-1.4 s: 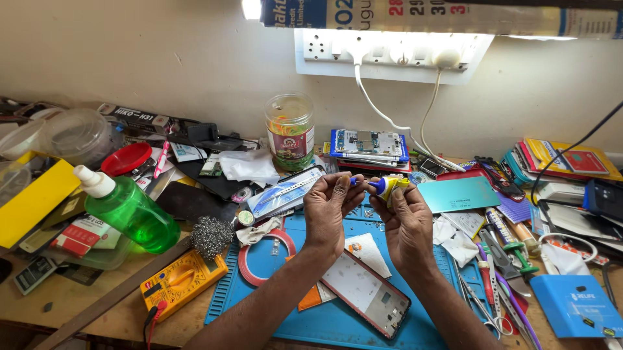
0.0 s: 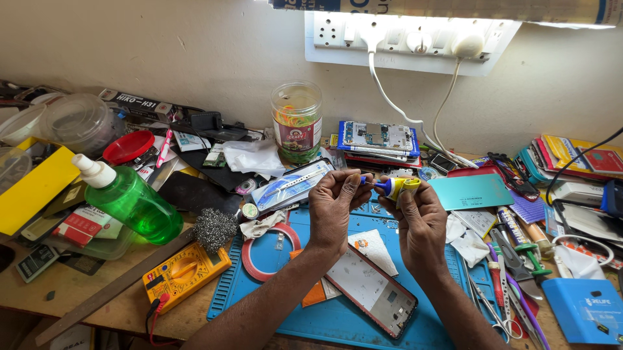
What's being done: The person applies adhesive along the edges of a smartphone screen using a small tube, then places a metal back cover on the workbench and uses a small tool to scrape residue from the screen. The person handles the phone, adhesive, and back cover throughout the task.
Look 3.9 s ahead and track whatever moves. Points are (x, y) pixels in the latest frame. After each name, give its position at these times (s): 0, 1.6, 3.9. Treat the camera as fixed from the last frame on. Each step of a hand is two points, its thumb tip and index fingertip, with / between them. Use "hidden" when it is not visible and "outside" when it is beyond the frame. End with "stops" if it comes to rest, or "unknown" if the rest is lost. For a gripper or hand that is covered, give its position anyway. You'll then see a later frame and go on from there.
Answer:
yellow glue tube with blue nozzle: (400, 187) (244, 189) (257, 187)
left hand: (355, 179)/(359, 175) (234, 189)/(230, 180) unknown
right hand: (406, 193)/(399, 182) (478, 202)/(477, 192) (459, 210)/(461, 167)

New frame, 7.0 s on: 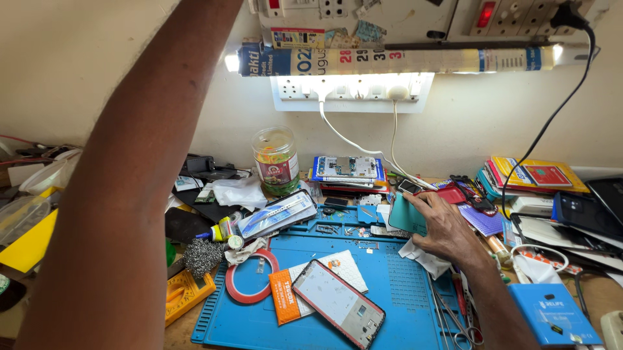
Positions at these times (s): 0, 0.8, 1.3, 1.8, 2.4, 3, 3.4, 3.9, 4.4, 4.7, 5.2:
teal phone panel with flex cable: (407, 215) hidden hidden (492, 180) (351, 213) (339, 234) (346, 231) (406, 245) (407, 251) stops
left hand: (295, 21)/(301, 17) outside outside (465, 95)/(468, 52) (349, 221)/(344, 197) (335, 243)/(327, 215) (339, 234)/(335, 214) (354, 220)/(357, 208) (370, 234)/(376, 239) (316, 294)/(342, 242) (297, 319)/(326, 258)
right hand: (415, 240)/(405, 193) (387, 200)/(388, 160) (386, 182)/(392, 145) (467, 195)/(513, 154) (364, 193)/(370, 182) (379, 235)/(372, 227) (398, 226)/(391, 224) (437, 243)/(437, 242) (442, 236)/(446, 231) (471, 309)/(473, 297) outside/(463, 349)

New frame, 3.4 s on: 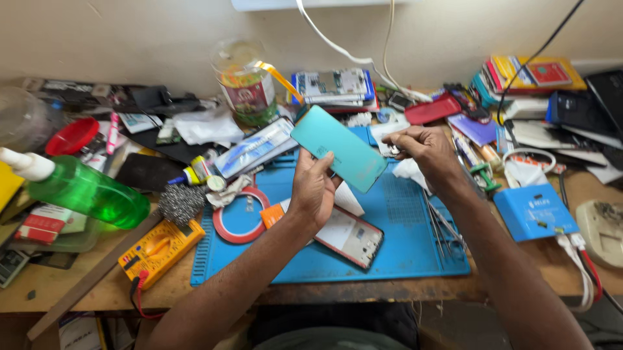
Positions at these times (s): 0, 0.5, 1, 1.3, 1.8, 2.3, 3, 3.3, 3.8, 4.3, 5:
teal phone panel with flex cable: (338, 149) (398, 160) (400, 166) stops
red-edged smartphone frame: (346, 236) (346, 236) (346, 236) (346, 236) (346, 236) (301, 246) (340, 235) (353, 233) (360, 228) stops
small metal scalpel blade: hidden hidden hidden hidden (452, 243) (446, 240) (436, 236) (407, 221) (392, 214) (385, 217) (385, 219)
left hand: (330, 152)/(324, 132) (345, 136)/(348, 126) (363, 150)/(368, 156) (311, 214)/(334, 161) (295, 239)/(318, 178) (260, 272)/(247, 213) (305, 278)/(294, 203) (353, 276)/(350, 230) (368, 256)/(362, 223) stops
right hand: (392, 139)/(384, 138) (431, 154)/(430, 153) (436, 147)/(440, 141) (464, 210)/(467, 199) (450, 259)/(454, 246) (340, 207)/(316, 180) (439, 246)/(443, 232) (415, 230)/(417, 215) (400, 224)/(399, 213) (394, 228)/(391, 215) (395, 233)/(391, 220)

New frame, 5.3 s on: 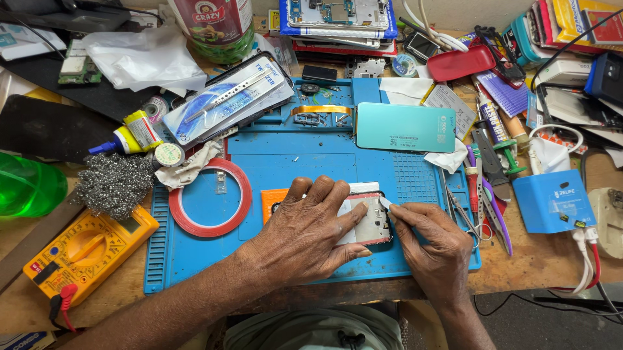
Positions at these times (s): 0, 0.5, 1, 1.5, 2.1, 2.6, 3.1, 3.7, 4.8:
red-edged smartphone frame: (359, 222) (358, 222) (358, 221) (359, 220) (359, 219) (359, 219) (359, 218) (359, 217) (344, 229)
left hand: (368, 261)/(357, 209) (368, 260)/(357, 209) (367, 259)/(357, 208) (367, 258)/(357, 208) (367, 258)/(359, 205) (368, 258)/(359, 207) (369, 257)/(359, 205) (367, 256)/(359, 205) (376, 196)/(378, 193)

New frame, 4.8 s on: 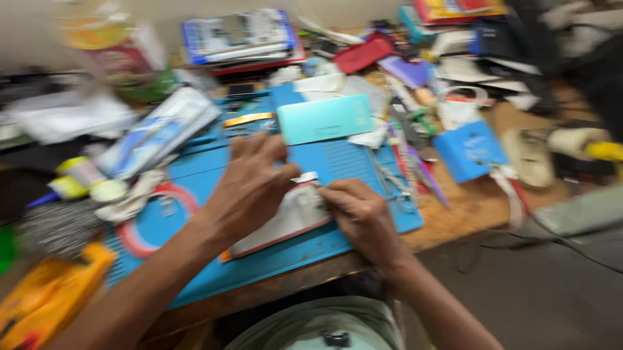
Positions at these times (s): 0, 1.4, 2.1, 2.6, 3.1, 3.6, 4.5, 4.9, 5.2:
red-edged smartphone frame: (287, 218) (287, 218) (287, 218) (287, 218) (287, 218) (287, 218) (267, 223) (259, 223) (242, 221)
small metal scalpel blade: hidden (310, 191) (324, 187) (327, 194) (330, 201) (332, 207) (346, 206) (270, 222) (226, 231)
left hand: (293, 185)/(295, 181) outside outside outside outside (223, 300)/(232, 265) (219, 270)/(203, 201) (213, 266)/(199, 197) (212, 261)/(196, 197)
right hand: (329, 207)/(321, 189) (321, 201)/(315, 189) (337, 196)/(335, 181) (311, 186)/(311, 178) (327, 203)/(326, 200) (347, 212)/(341, 198) (359, 211)/(358, 201) (289, 220)/(278, 211) (237, 226)/(227, 220)

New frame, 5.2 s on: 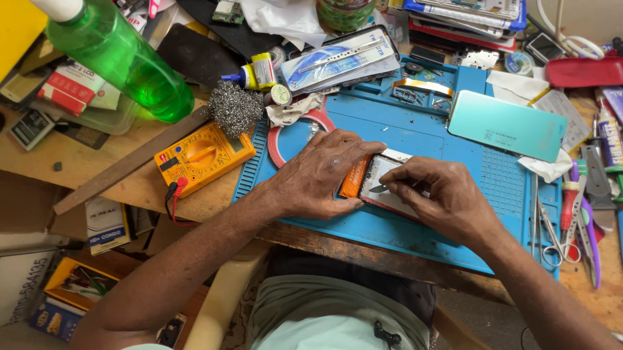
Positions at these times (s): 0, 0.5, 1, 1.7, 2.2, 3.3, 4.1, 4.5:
red-edged smartphone frame: (394, 188) (385, 180) (382, 180) stops

